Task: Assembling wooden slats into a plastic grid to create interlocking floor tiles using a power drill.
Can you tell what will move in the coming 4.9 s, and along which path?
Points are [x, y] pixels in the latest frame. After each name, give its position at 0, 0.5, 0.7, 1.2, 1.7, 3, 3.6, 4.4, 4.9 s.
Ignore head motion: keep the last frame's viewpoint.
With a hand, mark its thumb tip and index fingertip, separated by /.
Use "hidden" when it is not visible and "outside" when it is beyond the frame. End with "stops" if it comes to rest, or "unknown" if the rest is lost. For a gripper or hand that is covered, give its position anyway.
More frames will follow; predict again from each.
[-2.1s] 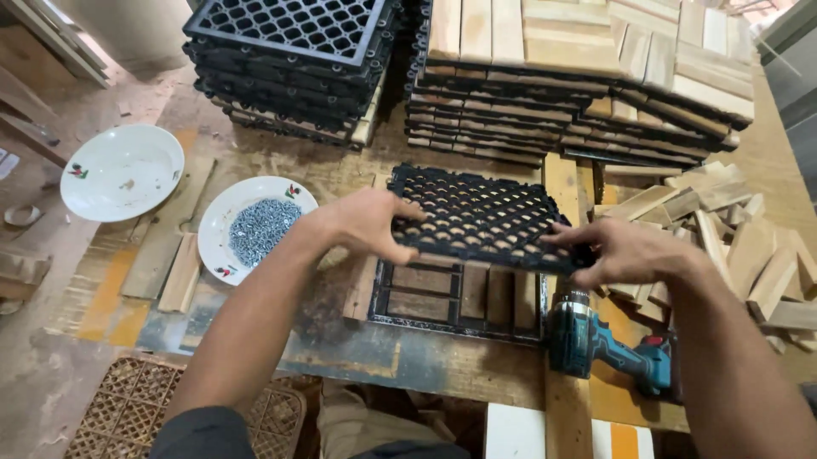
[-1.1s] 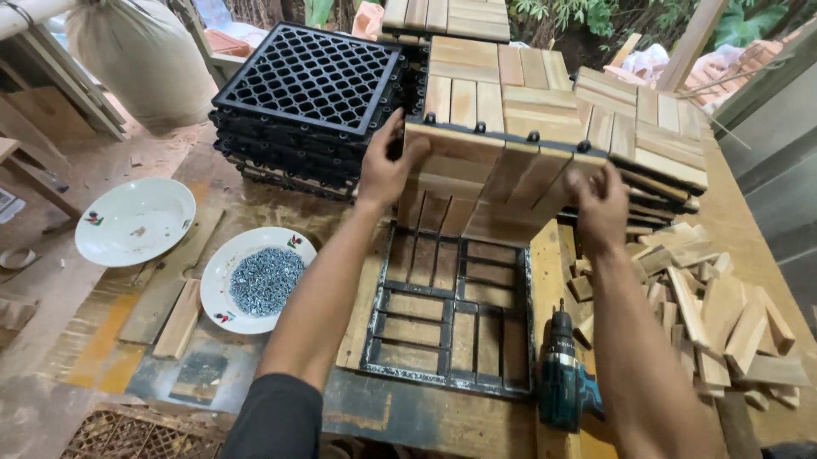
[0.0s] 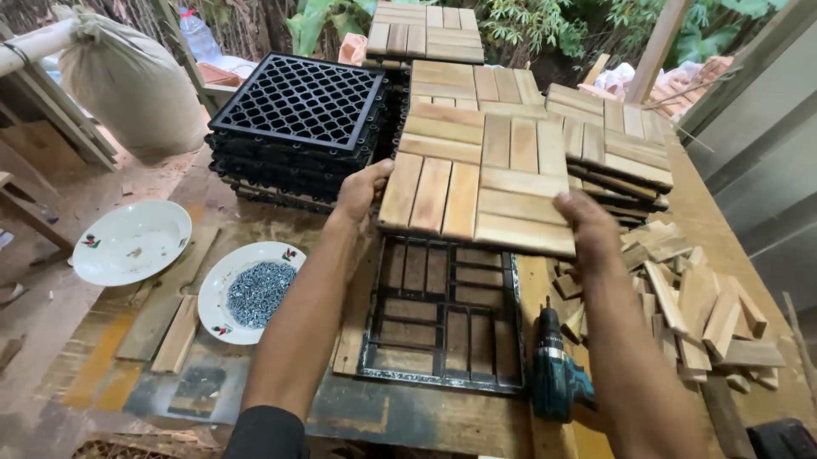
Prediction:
wooden deck tile with black plastic grid backing: [479, 176] [474, 176] [475, 178] [476, 181] [473, 182] [472, 184] [474, 177] [488, 122] [483, 96]
left hand: [392, 167]/[392, 169] [389, 192]/[392, 178] [398, 203]/[400, 185] [411, 222]/[411, 228] [408, 240]/[378, 227] [398, 243]/[373, 224] [384, 220]/[378, 196] [422, 143]/[412, 141] [430, 134]/[407, 110]
right hand: [564, 201]/[570, 188] [600, 240]/[584, 213] [584, 252]/[576, 230] [550, 268]/[548, 262] [539, 268]/[551, 251] [539, 276]/[553, 255] [592, 244]/[575, 245] [567, 160]/[571, 166] [542, 148]/[563, 136]

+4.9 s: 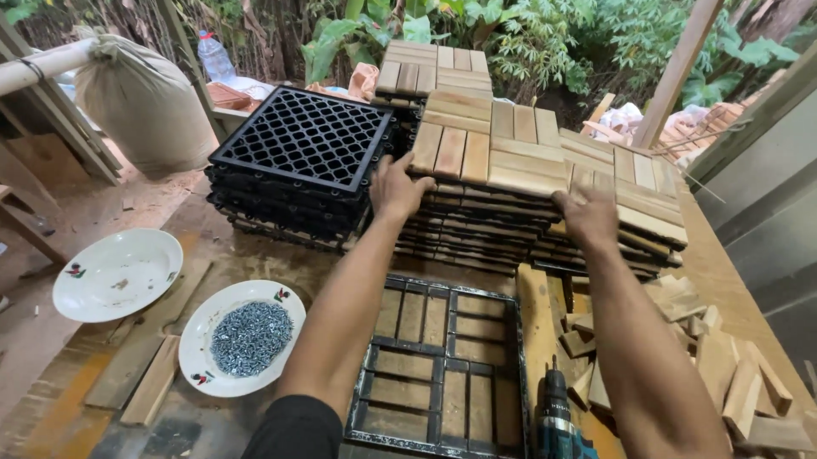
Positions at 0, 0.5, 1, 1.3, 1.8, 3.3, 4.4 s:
wooden deck tile with black plastic grid backing: [490, 143] [491, 138] [493, 134] [488, 136] [487, 139] [490, 187] [490, 187]
teal cordless drill: [559, 427] [559, 427] [559, 427] [559, 427] [559, 427] outside outside
left hand: [433, 179]/[410, 153] [431, 189]/[415, 159] [426, 195]/[411, 156] [422, 196]/[407, 155] [434, 205]/[397, 167] [465, 420]/[439, 357] [451, 390]/[442, 361]
right hand: [549, 196]/[571, 185] [555, 191]/[568, 184] [547, 210]/[572, 177] [542, 207]/[569, 178] [543, 223]/[569, 184] [554, 405]/[568, 372] [594, 361]/[634, 360]

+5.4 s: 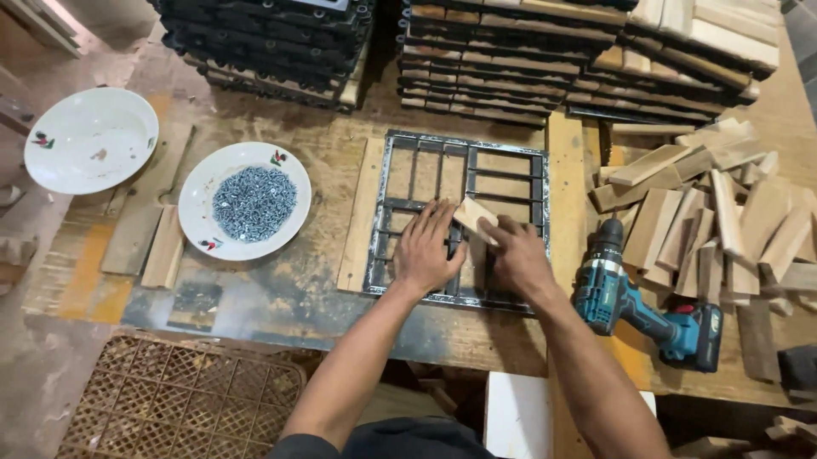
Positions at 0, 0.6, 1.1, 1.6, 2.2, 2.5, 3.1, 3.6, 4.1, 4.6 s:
pale wooden slat: [479, 219] [489, 225] [506, 221] [492, 226] [490, 216] [497, 208] [505, 206] [516, 212] [490, 221] [493, 235]
left hand: [465, 243]/[454, 204] [473, 241]/[458, 212] [475, 243]/[455, 207] [486, 272]/[464, 220] [451, 228]/[448, 208] [457, 223]/[460, 209] [474, 242]/[465, 207] [468, 236]/[472, 201] [472, 213]/[458, 176] [471, 222]/[464, 193]
right hand: [494, 247]/[479, 224] [510, 253]/[520, 227] [487, 246]/[525, 224] [503, 253]/[515, 228] [524, 228]/[528, 203] [525, 228]/[536, 206] [539, 231]/[549, 210] [541, 227]/[562, 206] [504, 262]/[518, 244] [502, 278]/[514, 259]

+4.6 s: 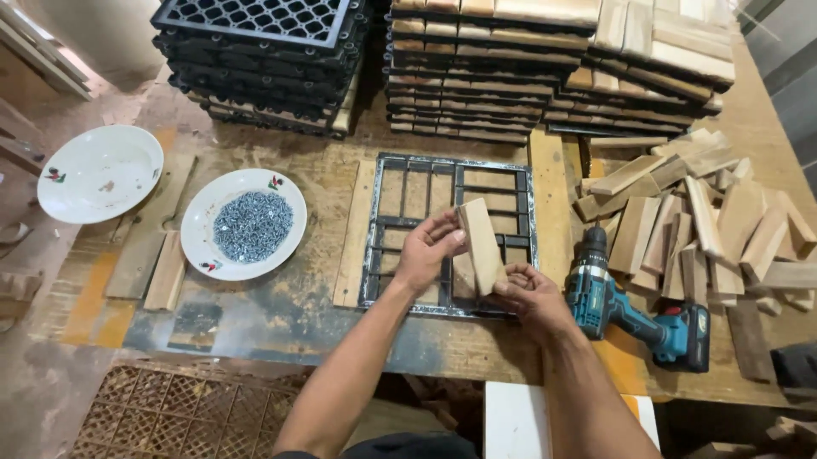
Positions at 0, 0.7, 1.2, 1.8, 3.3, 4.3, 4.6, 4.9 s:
pale wooden slat: [483, 246] [474, 293] [396, 299] [197, 329] hidden [165, 265] stops
pale wooden slat: hidden hidden hidden hidden [656, 220] [465, 259] stops
left hand: [460, 234]/[453, 207] [461, 276]/[449, 232] [374, 283]/[359, 256] [196, 334]/[186, 313] [602, 235]/[581, 214] [466, 252]/[455, 220] [474, 251]/[460, 219] [475, 256]/[462, 222]
right hand: [494, 286]/[504, 268] [504, 306]/[474, 318] [424, 315]/[414, 321] [302, 357]/[299, 333] [684, 264]/[678, 251] [447, 298]/[465, 275] [449, 301]/[464, 279] [450, 302]/[459, 287]

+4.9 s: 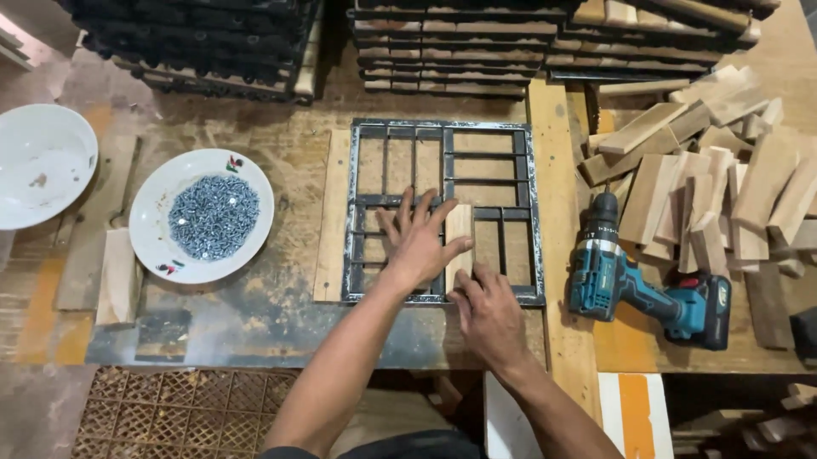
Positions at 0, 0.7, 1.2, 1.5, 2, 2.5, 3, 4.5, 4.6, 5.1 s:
pale wooden slat: [460, 242] [474, 255] [463, 263] [454, 266] [476, 254] stops
tan wooden slat: hidden [665, 184] [536, 229] [494, 249] [493, 247] [497, 251] [501, 251] [493, 224] stops
brownish wooden slat: hidden hidden hidden hidden hidden hidden [697, 199] [510, 263] [514, 275] [492, 248]
left hand: [472, 241]/[456, 201] [477, 234]/[453, 200] [484, 244]/[458, 203] [475, 242]/[454, 205] [505, 224]/[494, 196] [520, 228]/[488, 199] [521, 223]/[492, 198] [508, 226]/[514, 228] [516, 238]/[520, 239] [489, 213]/[490, 210]
right hand: [447, 293]/[457, 275] [633, 221]/[663, 209] [524, 257]/[549, 224] [490, 272]/[507, 250] [487, 292]/[507, 244] [482, 290]/[506, 242] [674, 218]/[714, 194] [560, 247]/[566, 229] [531, 253]/[537, 242] [529, 324]/[519, 305]

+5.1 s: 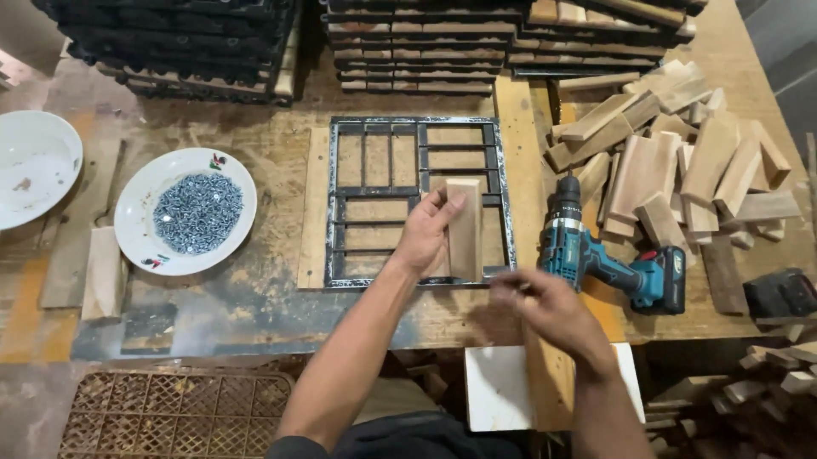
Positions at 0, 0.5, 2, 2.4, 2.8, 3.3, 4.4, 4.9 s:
tan wooden slat: [463, 206] [463, 206] [463, 206] [466, 238] [414, 207] [371, 206] [384, 208] [376, 207]
brownish wooden slat: [463, 229] [479, 266] [494, 231] [492, 232] [492, 226] [492, 226] [489, 229] [359, 239]
left hand: [459, 196]/[460, 193] [491, 238]/[500, 229] [503, 238]/[483, 187] [493, 218]/[480, 187] [405, 175]/[386, 161] [365, 212]/[339, 194] [410, 257]/[390, 201] [355, 243]/[332, 213]
right hand: [499, 297]/[490, 281] [517, 259]/[516, 260] [503, 281]/[494, 258] [457, 289]/[489, 250] [437, 248]/[445, 215] [414, 216]/[408, 199] [478, 254]/[508, 221] [392, 257]/[382, 236]

